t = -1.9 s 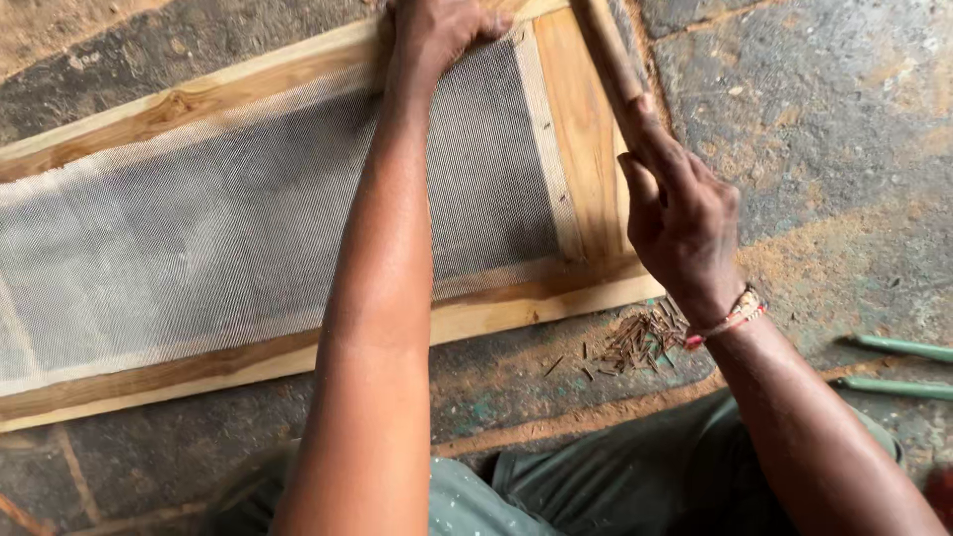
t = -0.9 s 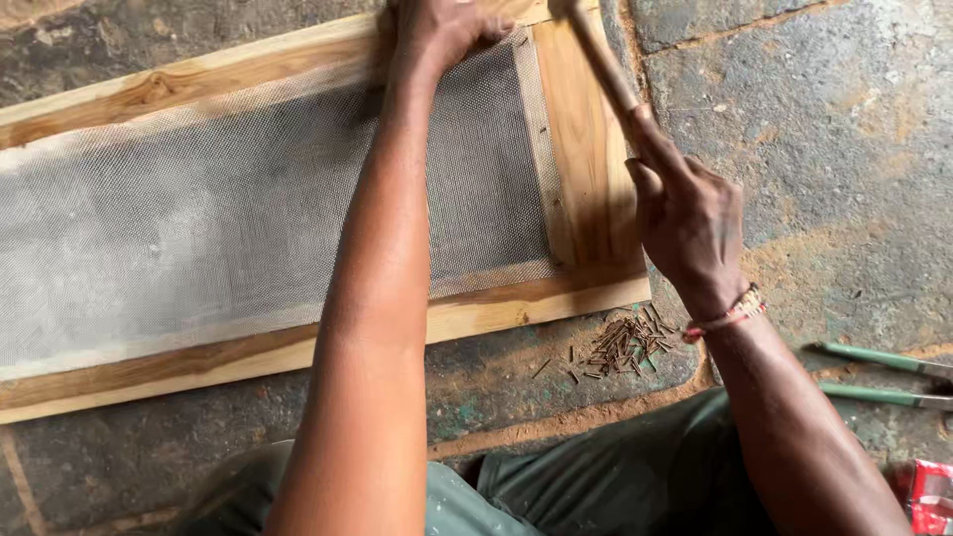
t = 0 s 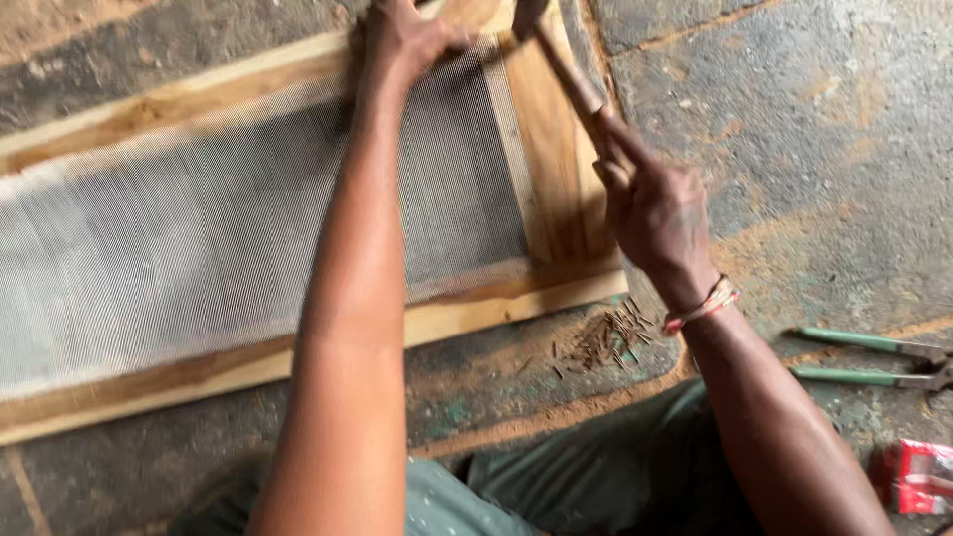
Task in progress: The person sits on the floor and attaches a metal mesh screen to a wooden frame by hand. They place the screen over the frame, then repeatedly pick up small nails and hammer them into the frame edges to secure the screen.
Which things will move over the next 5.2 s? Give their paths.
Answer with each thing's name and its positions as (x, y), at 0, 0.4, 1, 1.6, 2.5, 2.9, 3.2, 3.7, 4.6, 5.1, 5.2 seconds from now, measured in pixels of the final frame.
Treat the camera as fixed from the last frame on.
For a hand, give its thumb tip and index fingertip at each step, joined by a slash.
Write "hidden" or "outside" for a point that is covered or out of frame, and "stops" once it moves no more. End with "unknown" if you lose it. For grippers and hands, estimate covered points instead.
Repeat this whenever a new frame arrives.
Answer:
wooden-handled hammer: (575, 86) (679, 93) (726, 110) (745, 111) (721, 94) (725, 90) (725, 92) (604, 97) (590, 106) (572, 113) (567, 114)
small nail: hidden hidden hidden hidden (487, 37) (494, 49) (493, 50) (497, 55) (508, 54) hidden hidden
left hand: (469, 20)/outside (516, 65)/(504, 41) (639, 313)/(638, 300) (671, 301)/(672, 299) (493, 55)/(494, 24) (493, 61)/(491, 37) (487, 55)/(481, 35) (490, 57)/(482, 39) (494, 58)/(471, 11) (510, 288)/(523, 246) (508, 271)/(522, 235)
right hand: (608, 163)/(615, 112) (670, 117)/(697, 73) (717, 104)/(720, 109) (726, 118)/(752, 86) (691, 125)/(740, 83) (697, 121)/(711, 97) (694, 121)/(715, 85) (620, 190)/(640, 119) (619, 195)/(621, 130) (597, 197)/(604, 134) (592, 205)/(598, 138)

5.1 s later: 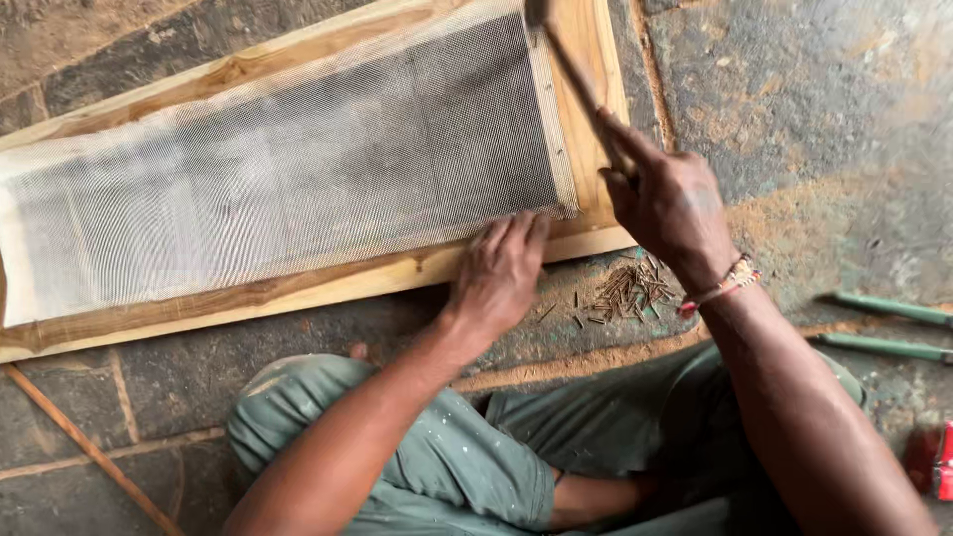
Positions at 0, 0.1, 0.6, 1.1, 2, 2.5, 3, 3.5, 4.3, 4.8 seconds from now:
wooden-handled hammer: (581, 92) (576, 93) (565, 107) (574, 99) (561, 93) (563, 68) (558, 97) (579, 62) (615, 80) (775, 110)
left hand: (529, 260)/(540, 220) (528, 245)/(541, 211) (531, 246)/(546, 212) (543, 241)/(552, 210) (546, 230)/(551, 206) (545, 215)/(541, 229) (564, 219)/(552, 230) (571, 233)/(553, 229) (540, 222)/(542, 205) (631, 270)/(647, 266)
right hand: (605, 169)/(609, 110) (600, 176)/(604, 114) (594, 182)/(587, 124) (609, 171)/(599, 113) (616, 160)/(595, 113) (602, 148)/(584, 91) (605, 162)/(589, 112) (600, 151)/(597, 97) (638, 163)/(650, 104) (754, 121)/(803, 72)

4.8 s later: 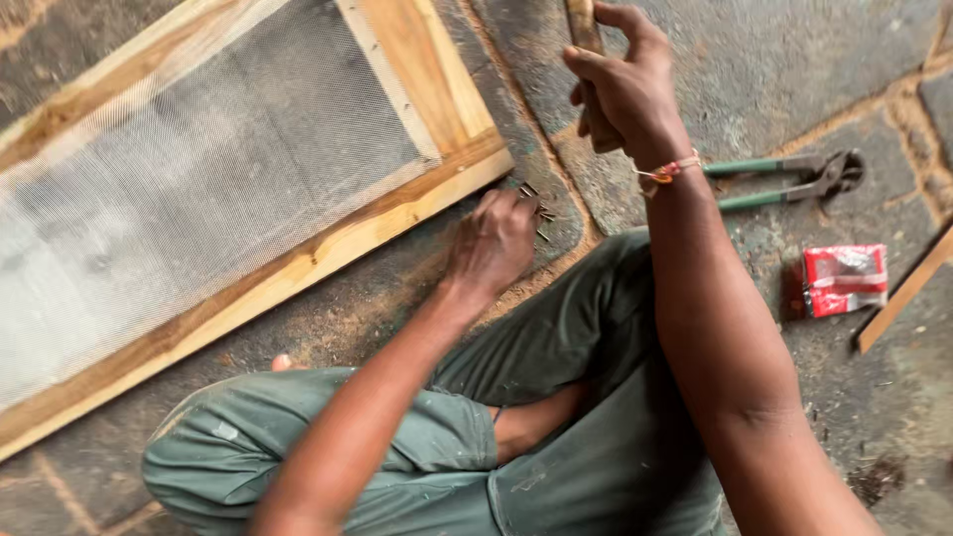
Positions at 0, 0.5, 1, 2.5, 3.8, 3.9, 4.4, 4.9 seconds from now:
wooden-handled hammer: (587, 42) (582, 30) (588, 23) (426, 101) (416, 128) (398, 114) (417, 128) (421, 128)
small nail: hidden hidden hidden (376, 70) (352, 93) (350, 95) (350, 95) hidden
left hand: (518, 211)/(530, 204) (548, 224)/(548, 221) (449, 151)/(454, 140) (367, 79)/(347, 52) (322, 127)/(283, 100) (322, 128)/(283, 101) (321, 124)/(287, 98) (327, 124)/(297, 97)
right hand: (573, 54)/(598, 6) (571, 55)/(589, 17) (581, 60)/(603, 17) (477, 181)/(459, 126) (468, 199)/(447, 148) (454, 195)/(434, 152) (471, 187)/(446, 146) (473, 184)/(453, 141)

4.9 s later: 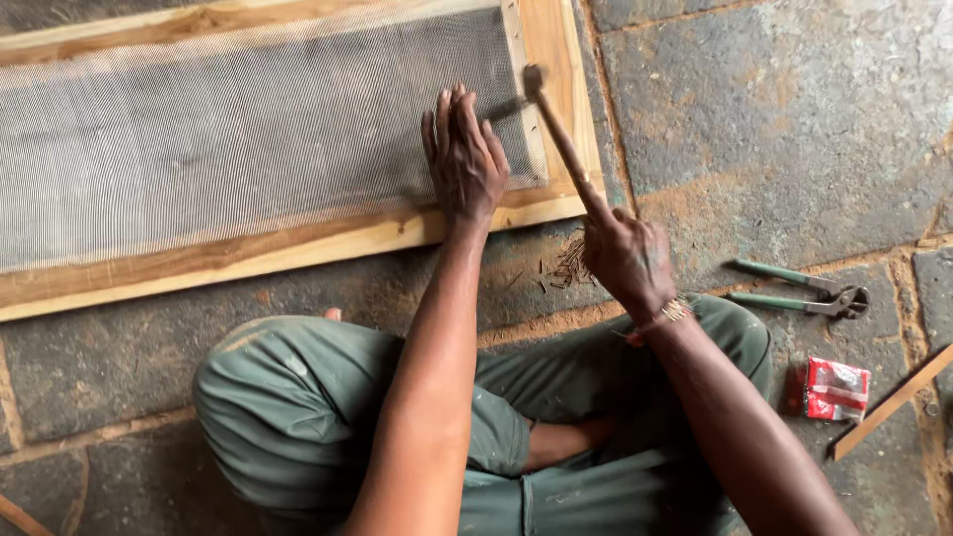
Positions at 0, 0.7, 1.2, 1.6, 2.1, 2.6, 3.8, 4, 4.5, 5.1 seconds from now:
wooden-handled hammer: (569, 155) (596, 148) (736, 142) (740, 151) (744, 154) (742, 146) (582, 190) (588, 177) (603, 171) (587, 183)
small nail: hidden hidden hidden hidden hidden (560, 130) (535, 135) (538, 132) (532, 144) (532, 144)
left hand: (484, 123)/(467, 93) (483, 123)/(468, 96) (620, 229)/(619, 225) (626, 252)/(619, 271) (611, 196)/(610, 193) (542, 135)/(542, 126) (524, 137)/(518, 110) (526, 139)/(519, 111) (509, 139)/(496, 96) (494, 125)/(484, 94)
right hand: (593, 215)/(593, 175) (599, 214)/(609, 171) (723, 154)/(736, 137) (733, 155)/(746, 140) (734, 162)/(747, 149) (727, 161)/(736, 150) (590, 275)/(605, 217) (595, 271)/(611, 215) (597, 269)/(627, 215) (586, 266)/(604, 217)

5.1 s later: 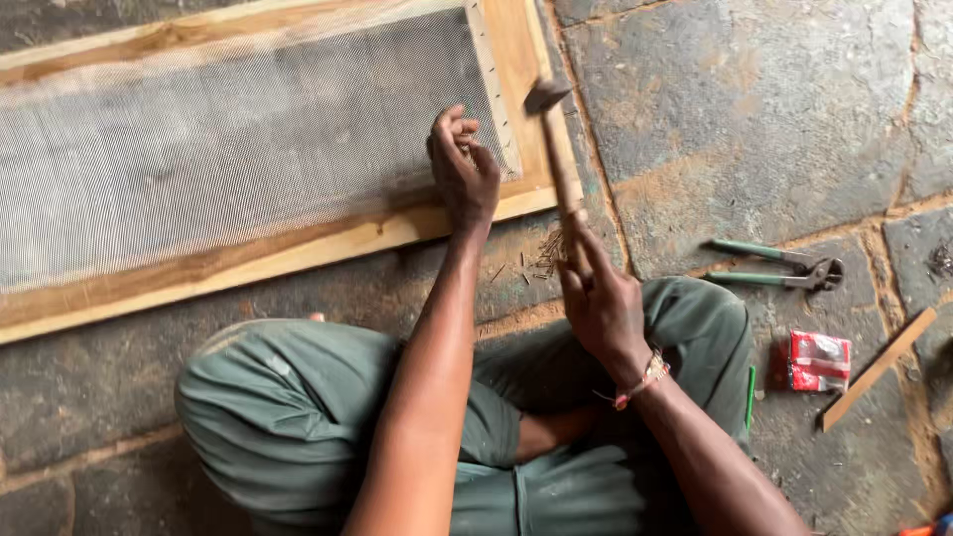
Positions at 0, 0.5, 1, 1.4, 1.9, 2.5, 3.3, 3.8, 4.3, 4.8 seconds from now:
wooden-handled hammer: (563, 173) (548, 175) (567, 154) (545, 182) (641, 170) (716, 171) (719, 173) (716, 173) (715, 170) (704, 165)
left hand: (470, 120)/(458, 89) (475, 133)/(463, 88) (468, 129)/(460, 87) (465, 134)/(458, 94) (463, 131)/(451, 104) (535, 274)/(534, 264) (550, 265)/(551, 270) (563, 257)/(585, 260) (518, 184)/(517, 194) (504, 173)/(506, 162)
right hand: (566, 255)/(582, 206) (574, 262)/(576, 207) (565, 263)/(574, 212) (562, 269)/(570, 216) (611, 222)/(648, 185) (684, 200)/(683, 202) (699, 179)/(700, 180) (697, 180)/(699, 182) (693, 176)/(696, 178) (680, 173)/(684, 176)

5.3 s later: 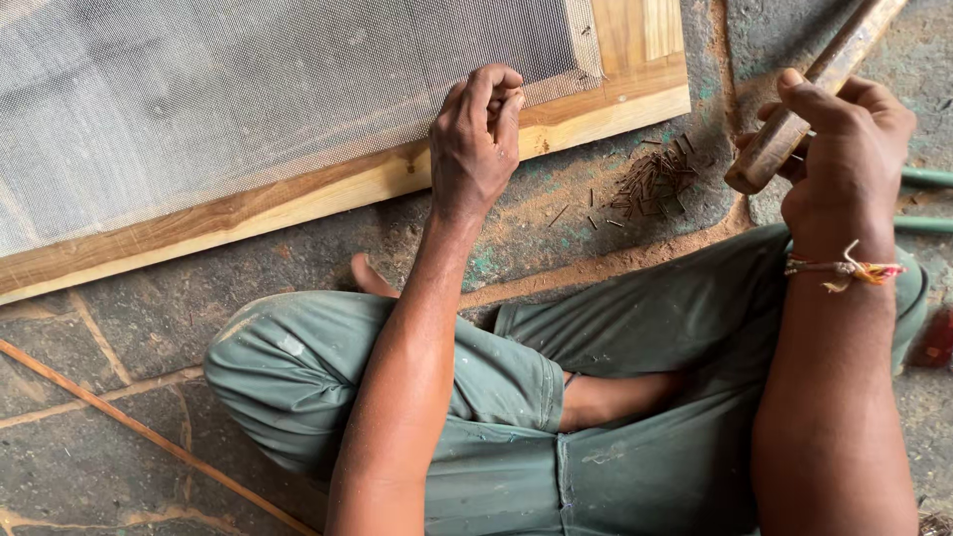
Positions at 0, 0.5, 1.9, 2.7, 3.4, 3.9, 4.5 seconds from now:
wooden-handled hammer: (834, 65) (853, 60) (554, 172) (558, 181) (571, 174) (583, 166) (527, 193)
left hand: (516, 92)/(511, 83) (518, 92)/(510, 79) (503, 89)/(495, 81) (469, 76)/(433, 35) (458, 81)/(432, 40) (447, 70)/(421, 32) (443, 85)/(429, 40)
right hand: (793, 78)/(799, 80) (814, 71)/(813, 75) (565, 298)/(584, 238) (562, 285)/(583, 222) (555, 286)/(589, 223) (560, 282)/(594, 219) (550, 288)/(555, 242)

